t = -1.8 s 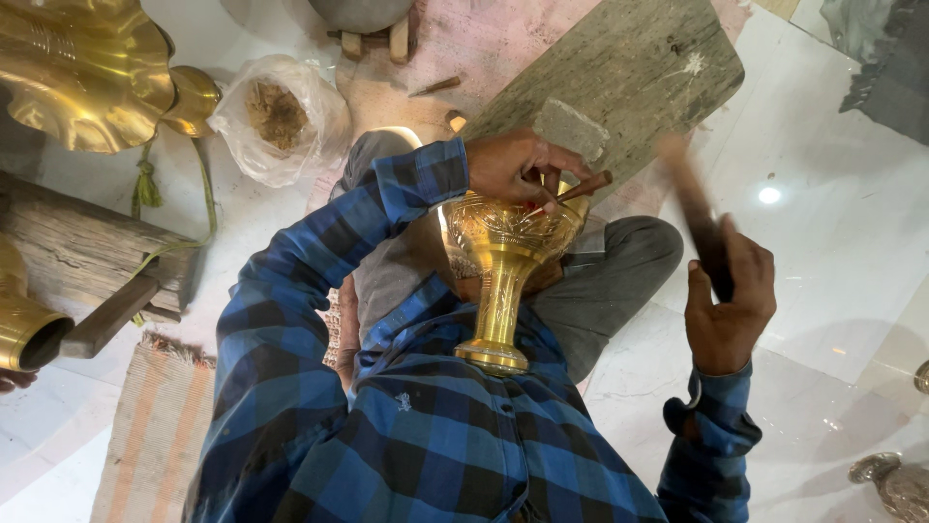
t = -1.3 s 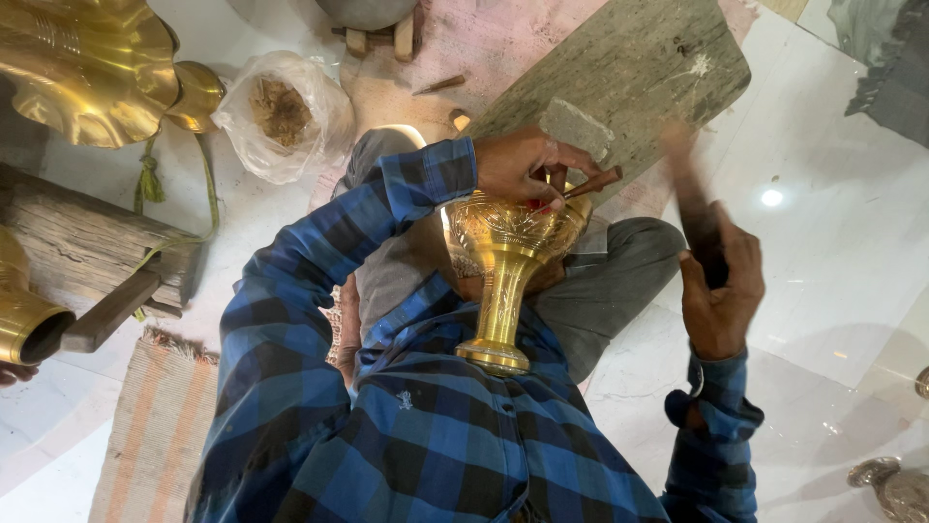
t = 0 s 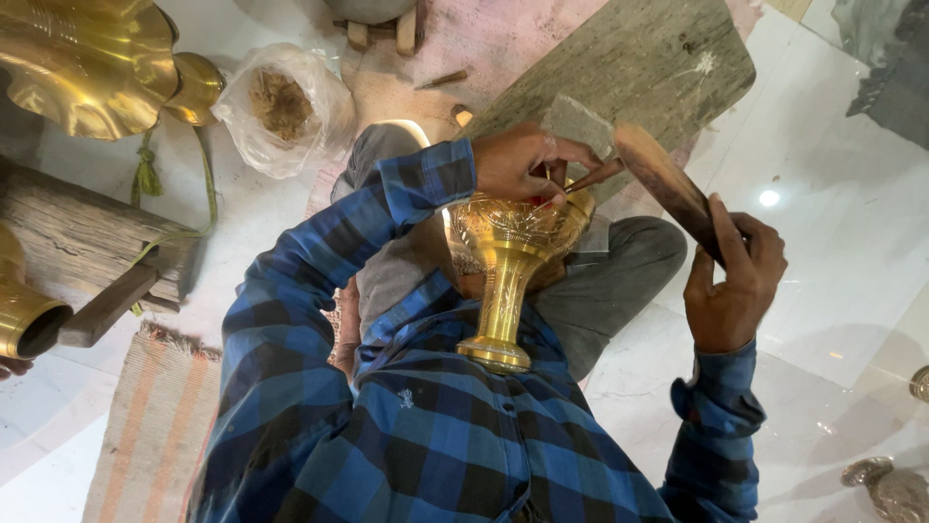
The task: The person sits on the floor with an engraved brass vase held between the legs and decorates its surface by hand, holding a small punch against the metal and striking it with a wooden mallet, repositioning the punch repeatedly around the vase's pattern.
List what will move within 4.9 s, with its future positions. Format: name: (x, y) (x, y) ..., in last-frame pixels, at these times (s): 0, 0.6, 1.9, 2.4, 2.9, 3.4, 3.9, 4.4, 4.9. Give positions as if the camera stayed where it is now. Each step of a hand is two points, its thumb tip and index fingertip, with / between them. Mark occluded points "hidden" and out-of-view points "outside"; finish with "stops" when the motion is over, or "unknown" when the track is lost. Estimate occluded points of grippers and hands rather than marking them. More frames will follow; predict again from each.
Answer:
wooden mallet: (679, 196) (749, 176) (734, 161) (710, 158) (748, 126) (708, 112) (700, 111) (709, 103) (687, 98)
small metal punch: (591, 179) (586, 177) (581, 172) (583, 168) (575, 166) (577, 160) (573, 159) (568, 156) (566, 153)
left hand: (565, 200)/(603, 162) (562, 200)/(597, 160) (558, 201)/(589, 155) (558, 195)/(592, 150) (546, 191)/(581, 145) (553, 189)/(582, 142) (556, 189)/(581, 140) (554, 190)/(572, 138) (553, 187)/(568, 135)
right hand: (699, 247)/(722, 197) (704, 247)/(742, 204) (706, 235)/(738, 185) (693, 222)/(731, 170) (710, 214)/(751, 160) (698, 198)/(717, 139) (698, 193)/(722, 132) (705, 187)/(717, 130) (704, 177)/(719, 111)

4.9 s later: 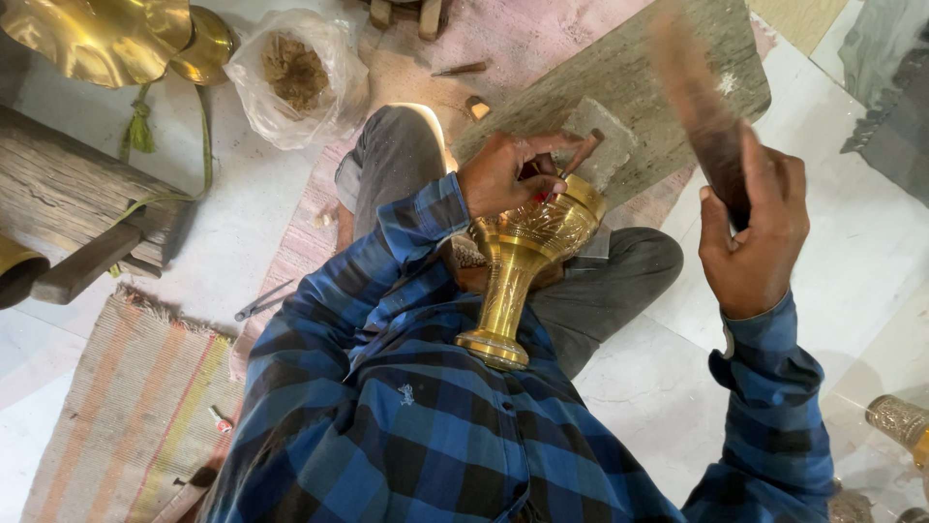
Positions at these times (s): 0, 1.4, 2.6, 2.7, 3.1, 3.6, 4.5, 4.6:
wooden mallet: (708, 116) (674, 136) (678, 133) (660, 109) (671, 80) (660, 77) (679, 113) (650, 78)
small metal punch: (578, 157) (567, 151) (550, 157) (548, 159) stops
left hand: (561, 189)/(582, 139) (554, 185)/(565, 133) (548, 189)/(546, 141) (548, 187)/(546, 139) (546, 184)/(542, 137) stops
right hand: (714, 195)/(739, 132) (724, 178)/(712, 122) (741, 169)/(697, 114) (719, 165)/(706, 99) (695, 149)/(692, 61) (721, 141)/(688, 91) (727, 144)/(680, 90) (716, 144)/(686, 78)

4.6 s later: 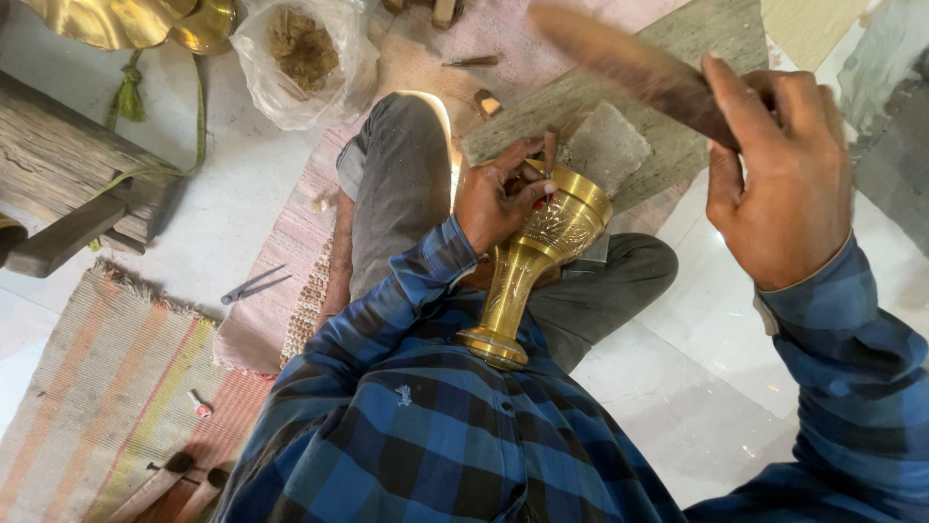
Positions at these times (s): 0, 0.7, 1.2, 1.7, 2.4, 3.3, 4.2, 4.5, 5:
wooden mallet: (671, 87) (690, 127) (687, 127) (679, 125) (687, 130) (668, 96) (682, 119) (652, 215) (656, 253)
small metal punch: (549, 157) (548, 156) (548, 159) (547, 156) (546, 160) (541, 159) (517, 134) (580, 147) (623, 202)
left hand: (550, 187)/(548, 142) (550, 184)/(549, 139) (551, 187)/(549, 144) (549, 187)/(544, 144) (549, 188)/(542, 141) (545, 188)/(542, 141) (532, 164)/(519, 119) (576, 178)/(589, 129) (593, 223)/(637, 190)
right hand: (730, 158)/(708, 90) (733, 152)/(691, 99) (742, 155)/(702, 107) (739, 157)/(704, 111) (731, 154)/(689, 102) (745, 158)/(719, 96) (735, 185)/(739, 120) (645, 262)/(672, 225) (640, 295)/(673, 259)

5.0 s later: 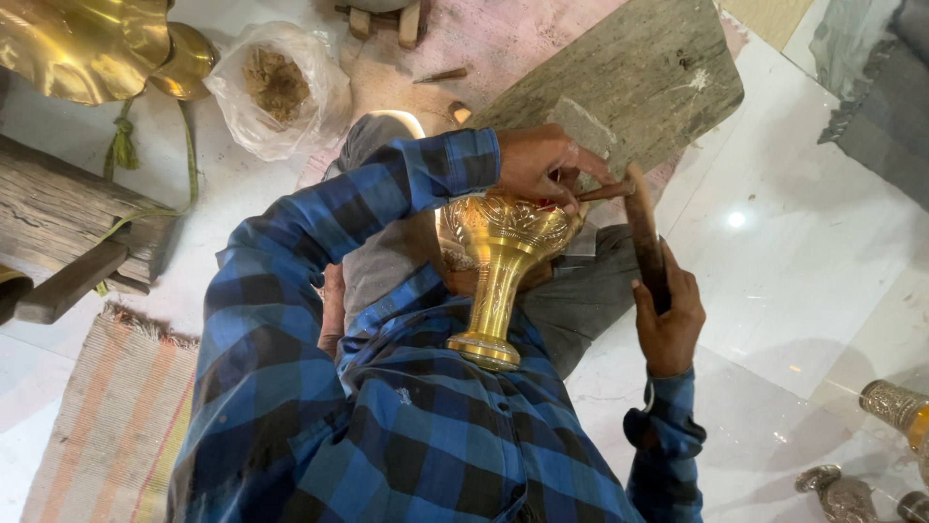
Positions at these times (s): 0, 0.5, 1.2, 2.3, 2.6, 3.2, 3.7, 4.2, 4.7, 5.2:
wooden mallet: (646, 241) (699, 228) (682, 221) (684, 197) (712, 177) (654, 217) (695, 105) (692, 105) (734, 119) (625, 229)
small metal punch: (602, 193) (600, 191) (594, 187) (582, 177) (576, 175) (557, 167) (551, 157) (545, 160) (542, 162) (461, 126)
left hand: (574, 218)/(615, 181) (575, 214)/(615, 180) (570, 204)/(604, 173) (559, 195)/(597, 161) (558, 191)/(593, 155) (545, 191)/(570, 145) (543, 186)/(560, 139) (537, 190)/(554, 141) (533, 189)/(552, 142) (476, 154)/(466, 108)
right hand: (635, 285)/(663, 245) (690, 263)/(723, 218) (691, 267)/(708, 218) (712, 239)/(724, 188) (713, 230)/(738, 179) (682, 241)/(675, 193) (715, 183)/(706, 104) (701, 178)/(693, 107) (698, 189)/(713, 130) (611, 276)/(637, 243)

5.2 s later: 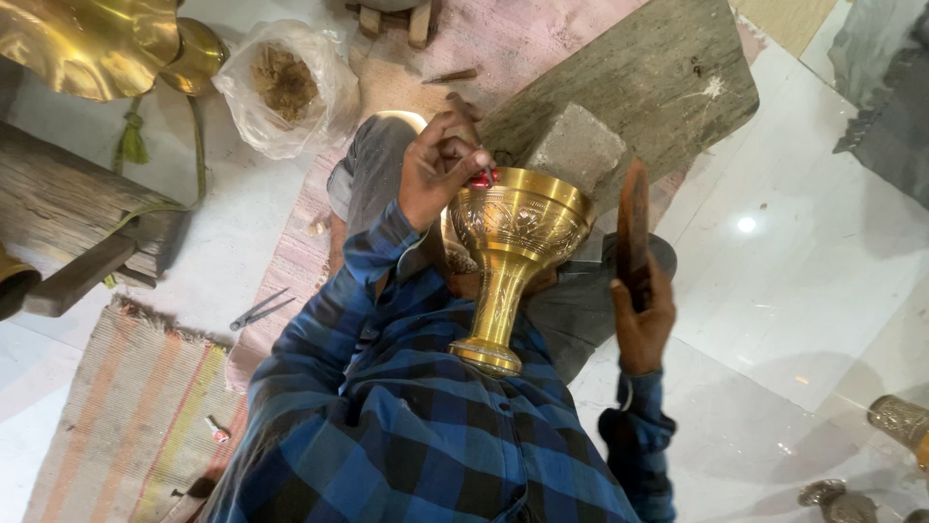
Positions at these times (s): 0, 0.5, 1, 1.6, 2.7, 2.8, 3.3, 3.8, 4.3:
wooden mallet: (633, 235) (585, 265) (599, 273) (526, 328) (498, 312) (496, 316) (580, 264) (657, 237) (660, 203)
small metal punch: (469, 128) (466, 179) (442, 196) (463, 260) (437, 244) (434, 245) (459, 210) (499, 202) (505, 197)
left hand: (484, 157)/(475, 110) (478, 207)/(469, 163) (457, 222)/(449, 187) (478, 278)/(466, 251) (456, 263)/(447, 235) (454, 265)/(445, 234) (478, 228)/(464, 197) (513, 212)/(503, 182) (516, 211)/(511, 175)
right hand: (617, 282)/(645, 250) (575, 300)/(602, 270) (566, 301)/(584, 279) (496, 369)/(516, 324) (485, 352)/(510, 326) (482, 352)/(508, 329) (561, 300)/(568, 291) (660, 265)/(671, 225) (686, 236)/(657, 181)

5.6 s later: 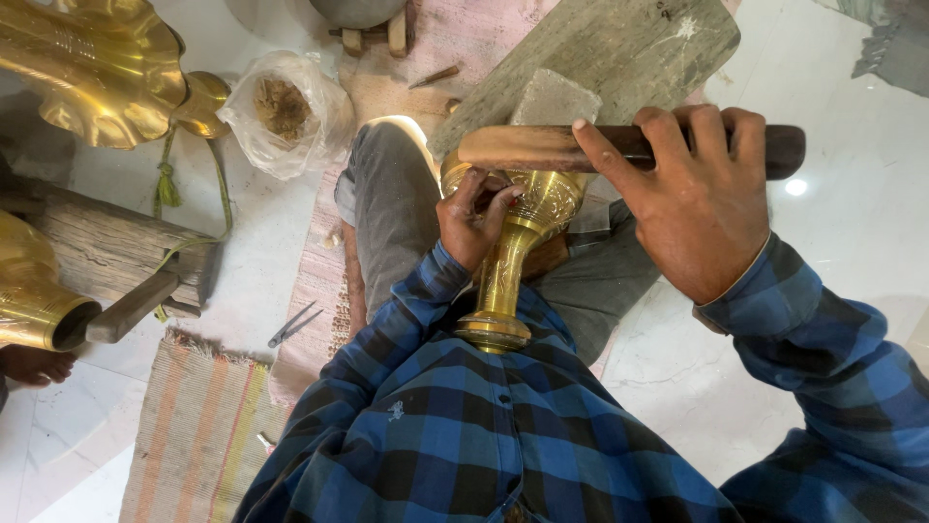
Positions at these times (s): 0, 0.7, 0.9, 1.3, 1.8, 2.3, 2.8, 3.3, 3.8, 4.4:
wooden mallet: (627, 150) (623, 150) (601, 146) (607, 148) (590, 151) (581, 155) (582, 161) (621, 166) (621, 170) (586, 175)
left hand: (515, 190)/(502, 158) (512, 190)/(501, 163) (514, 191)/(504, 168) (511, 189)/(499, 164) (511, 193)/(497, 168) (511, 193)/(500, 178) (509, 197)/(499, 177) (511, 200)/(499, 186) (509, 203)/(498, 186) (505, 204)/(496, 193)
right hand: (641, 169)/(581, 130) (636, 172)/(588, 136) (644, 175)/(583, 126) (645, 170)/(584, 128) (627, 169)/(572, 131) (625, 174)/(564, 132) (624, 179)/(561, 141) (609, 183)/(566, 146) (603, 184)/(566, 149) (602, 189)/(550, 158)

